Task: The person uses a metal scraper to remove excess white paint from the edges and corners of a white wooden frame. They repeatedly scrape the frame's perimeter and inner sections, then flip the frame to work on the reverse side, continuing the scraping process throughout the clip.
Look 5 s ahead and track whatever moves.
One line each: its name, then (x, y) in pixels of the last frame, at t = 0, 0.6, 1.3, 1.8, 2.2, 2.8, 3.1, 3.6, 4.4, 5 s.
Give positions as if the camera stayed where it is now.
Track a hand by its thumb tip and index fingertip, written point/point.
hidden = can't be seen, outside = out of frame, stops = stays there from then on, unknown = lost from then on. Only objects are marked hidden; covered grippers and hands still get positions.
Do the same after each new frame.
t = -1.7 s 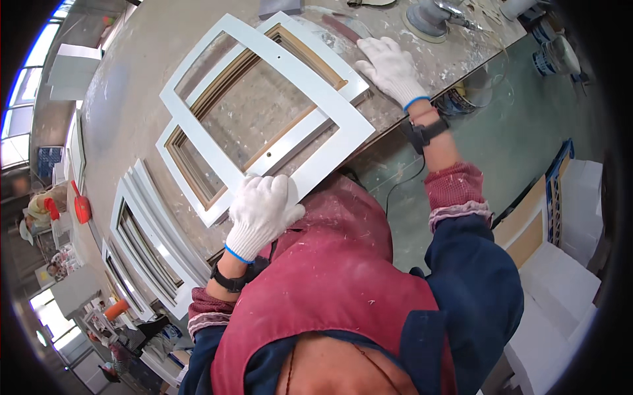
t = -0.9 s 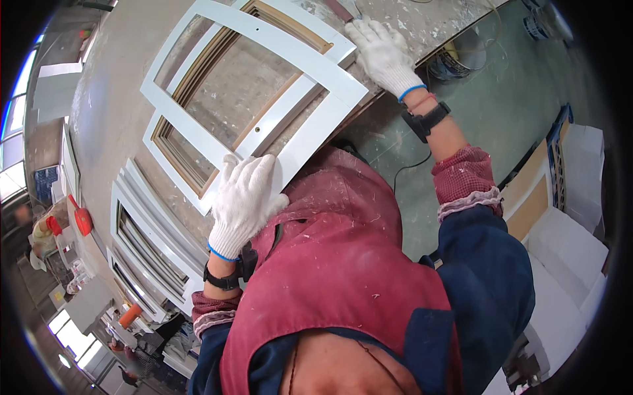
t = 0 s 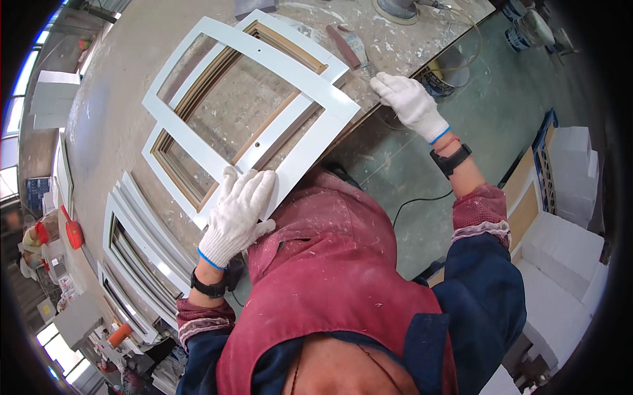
white wooden frame: (247, 107) (251, 112) (263, 104) (261, 92) (256, 89) (252, 93) (253, 92) (242, 87) (234, 100) (234, 99)
small metal scraper blade: (372, 72) (387, 87) (389, 88) (370, 84) (350, 80) (314, 76) (321, 60) (331, 38) (306, 104) (368, 113)
left hand: (271, 227)/(271, 173) (282, 204)/(278, 162) (298, 192)/(286, 144) (286, 176)/(262, 125) (282, 171)/(259, 120) (277, 172)/(252, 124) (277, 174)/(248, 126) (246, 160)/(227, 116) (250, 160)/(236, 109) (244, 159)/(234, 109)
right hand: (389, 97)/(376, 79) (392, 98)/(386, 92) (397, 103)/(397, 90) (373, 64)/(373, 41) (298, 187)/(282, 168) (331, 94)/(329, 78) (377, 37)/(384, 27) (326, 62)/(330, 47) (290, 130)/(284, 112) (255, 212)/(235, 203)

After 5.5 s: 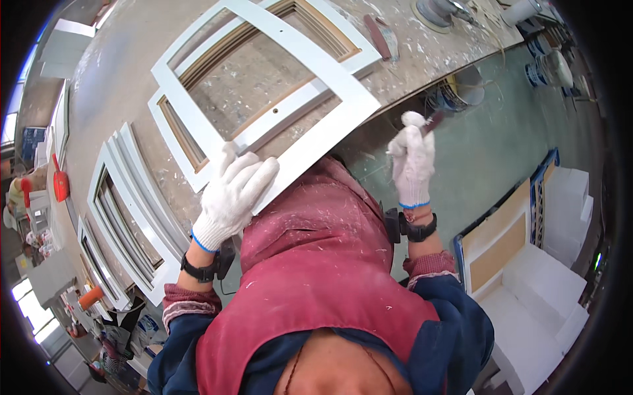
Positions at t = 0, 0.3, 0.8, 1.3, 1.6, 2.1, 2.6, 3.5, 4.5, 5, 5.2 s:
white wooden frame: (262, 94) (262, 99) (250, 97) (255, 124) (261, 116) (279, 104) (274, 106) (244, 108) (250, 108) (249, 98) (252, 92)
small metal scraper blade: (432, 122) (397, 115) (373, 118) (355, 115) (364, 143) (322, 185) (419, 101) (339, 154) (330, 92) (319, 99) (398, 81)
left hand: (258, 185)/(272, 160) (233, 203)/(222, 181) (258, 199)/(267, 205) (228, 214)/(233, 205) (249, 208)/(256, 195) (293, 200)/(304, 195) (273, 203)/(286, 200) (288, 193)/(297, 185) (228, 213)/(197, 205) (273, 169)/(248, 135) (249, 190)/(236, 158)
right hand: (410, 126)/(408, 118) (376, 120)/(372, 121) (355, 127)/(358, 135) (349, 124)/(343, 125) (363, 158)/(360, 149) (336, 196)/(338, 187) (413, 111)/(414, 111) (323, 177)/(323, 176) (322, 103)/(317, 112) (326, 111)/(313, 114) (397, 92)/(376, 98)

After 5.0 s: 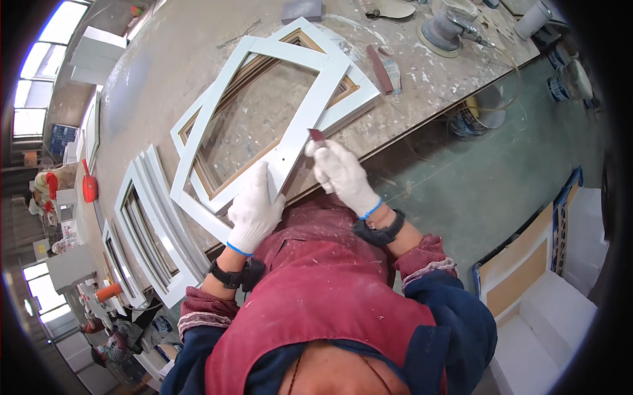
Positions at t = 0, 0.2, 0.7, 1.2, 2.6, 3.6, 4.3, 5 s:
white wooden frame: (259, 133) (263, 126) (260, 162) (256, 170) (207, 139) (144, 237) (138, 226) (138, 226)
white wooden frame: (269, 117) (269, 117) (269, 117) (269, 117) (269, 117) (269, 117) (274, 117) (271, 165)
small metal scraper blade: (318, 138) (392, 118) (348, 176) (292, 69) (370, 178) (357, 142) (348, 142) (399, 122)
left hand: (280, 200)/(258, 167) (257, 218)/(246, 189) (236, 251)/(228, 236) (230, 257)/(224, 245) (196, 243)/(185, 232) (174, 232)/(157, 237) (269, 181)/(253, 144) (213, 221)/(209, 191)
right hand: (323, 150)/(313, 152) (390, 131)/(372, 136) (359, 172)/(362, 171) (306, 74)/(315, 80) (355, 192)/(342, 180) (354, 152)/(344, 155) (344, 153)/(339, 153) (370, 136)/(369, 110)

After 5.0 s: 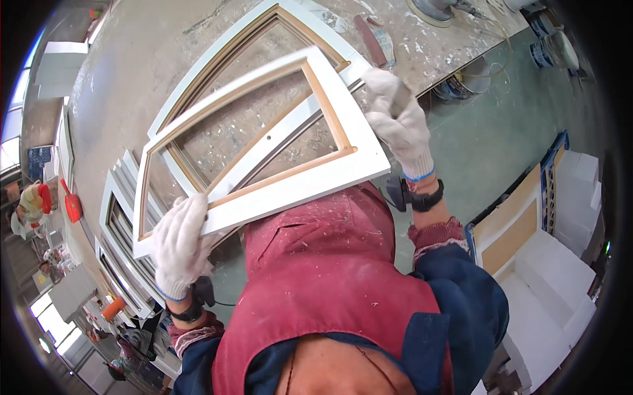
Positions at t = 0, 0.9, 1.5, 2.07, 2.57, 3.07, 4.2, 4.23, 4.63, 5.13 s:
white wooden frame: (259, 153) (234, 107) (213, 126) (231, 111) (296, 118) (352, 108) (147, 263) (149, 263) (149, 263) (143, 251)
white wooden frame: (255, 99) (255, 99) (255, 99) (255, 99) (255, 99) (255, 99) (249, 100) (248, 102) (245, 101) (256, 112)
small metal scraper blade: (400, 99) (333, 28) (290, 94) (320, 43) (454, 86) hidden (308, 105) (308, 107) (307, 115) (303, 148)
left hand: (209, 227)/(199, 197) (161, 156)/(148, 153) (158, 156)/(144, 149) (159, 158)/(145, 152) (203, 233)/(218, 189) (209, 245)/(247, 191) (180, 305)/(177, 295) (181, 304)/(178, 295) (185, 298)/(182, 289) (182, 305)/(187, 306)
right hand: (369, 116)/(365, 87) (306, 44)/(303, 44) (272, 155)/(274, 81) (302, 67)/(298, 53) (446, 100)/(437, 82) (455, 106)/(450, 97) (316, 108)/(293, 82) (316, 110)/(294, 85) (316, 122)/(293, 95) (323, 150)/(298, 130)

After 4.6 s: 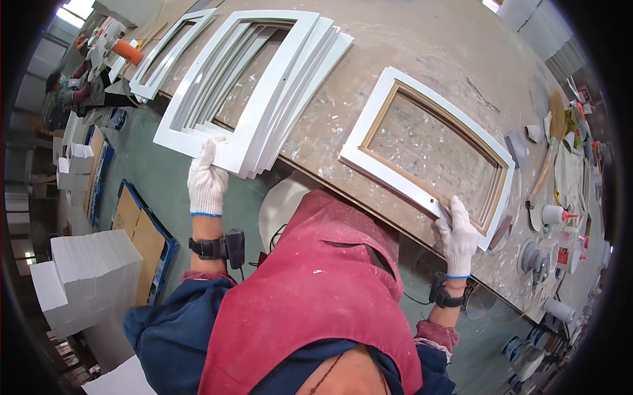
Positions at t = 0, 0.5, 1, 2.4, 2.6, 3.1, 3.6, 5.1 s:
white wooden frame: (235, 87) (250, 82) stops
white wooden frame: (433, 153) (432, 168) (421, 182) (421, 142) (409, 157) (389, 158) (379, 157) (398, 172)
small metal scraper blade: (444, 212) (423, 221) (401, 232) (417, 183) (401, 191) (401, 219) (463, 241) (385, 244)
left hand: (207, 144)/(213, 137) (201, 145)/(198, 150) (361, 198)/(389, 185) (376, 193)/(385, 180) (370, 154)/(378, 147) (354, 148)/(363, 149) (339, 148)/(348, 149) (367, 188)/(376, 184)
right hand: (440, 220)/(456, 197) (425, 235)/(438, 212) (400, 247)/(419, 227) (423, 206)/(443, 183) (411, 205)/(424, 188) (400, 231)/(416, 217) (461, 249)/(468, 245) (386, 252)/(400, 221)

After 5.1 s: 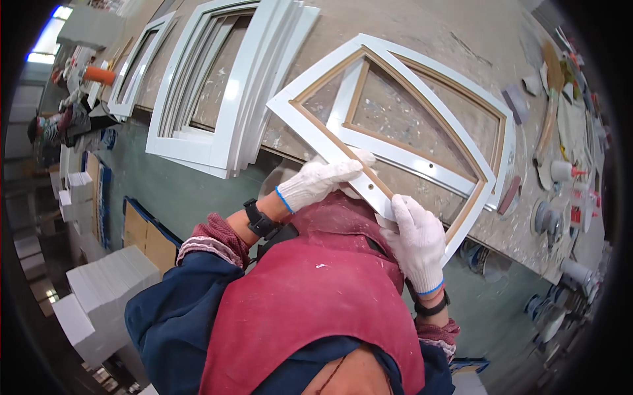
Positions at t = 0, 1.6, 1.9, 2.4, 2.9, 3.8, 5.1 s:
white wooden frame: (391, 143) (480, 117) (481, 102) (459, 105) (462, 113) (464, 132) (444, 125)
small metal scraper blade: (387, 223) hidden (488, 217) (457, 60) (428, 35) outside (422, 179)
left hand: (357, 166)/(369, 160) (451, 229)/(472, 166) (466, 225)/(484, 154) (427, 235)/(466, 180) (423, 239)/(463, 197) (415, 253)/(457, 212) (422, 190)/(457, 153)
right hand: (390, 232)/(398, 197) (504, 195)/(494, 176) (490, 228)/(477, 218) (480, 76)/(468, 52) (436, 33)/(442, 29) (434, 5)/outside (449, 205)/(442, 187)

